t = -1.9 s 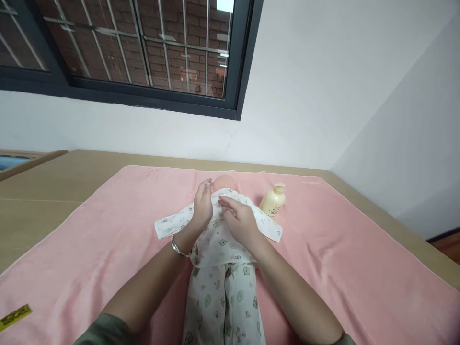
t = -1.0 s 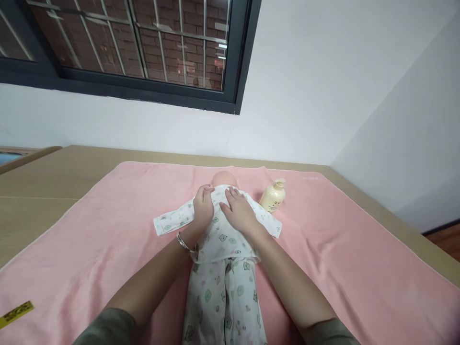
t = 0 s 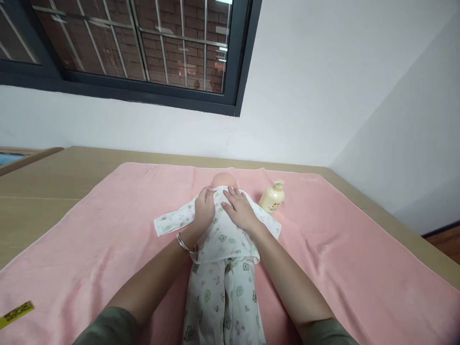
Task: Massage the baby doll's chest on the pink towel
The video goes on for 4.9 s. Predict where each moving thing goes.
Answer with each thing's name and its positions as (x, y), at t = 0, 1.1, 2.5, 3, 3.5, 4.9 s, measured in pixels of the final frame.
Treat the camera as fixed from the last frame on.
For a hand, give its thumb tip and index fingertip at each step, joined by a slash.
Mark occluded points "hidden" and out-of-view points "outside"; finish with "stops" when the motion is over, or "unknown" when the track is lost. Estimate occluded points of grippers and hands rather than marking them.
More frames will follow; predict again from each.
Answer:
left hand: (210, 189)/(215, 187) (222, 198)/(220, 190) (221, 199)/(218, 192) (222, 199)/(219, 198) (221, 200)/(221, 198) unknown
right hand: (222, 201)/(222, 190) (226, 205)/(226, 195) (229, 198)/(232, 191) (228, 204)/(230, 196) (229, 200)/(230, 197) (228, 200)/(231, 192)

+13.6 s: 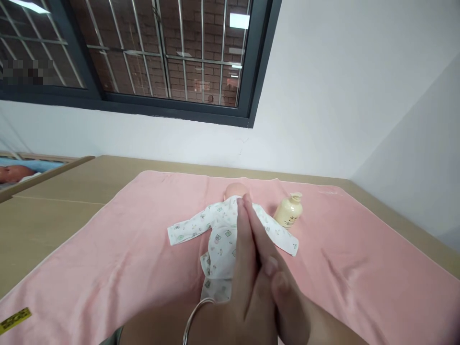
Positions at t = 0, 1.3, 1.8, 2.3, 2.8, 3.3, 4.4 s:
baby doll in white patterned pajamas: (226, 261) (226, 261) (226, 261) (226, 261) (237, 261) stops

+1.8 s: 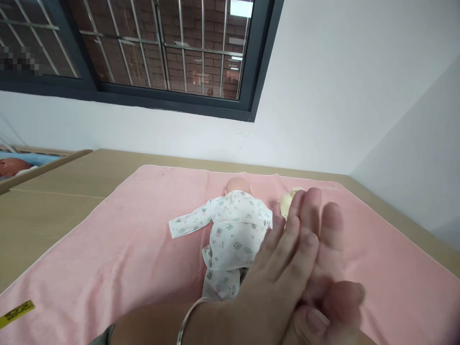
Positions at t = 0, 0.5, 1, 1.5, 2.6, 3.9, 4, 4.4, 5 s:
left hand: (326, 321)/(312, 231) (217, 175)/(220, 166) (224, 191)/(231, 195) (227, 192)/(232, 197) (235, 203)/(231, 198) (235, 205)/(231, 200) (235, 205)/(230, 197) (238, 208)/(236, 198) (239, 210)/(236, 199)

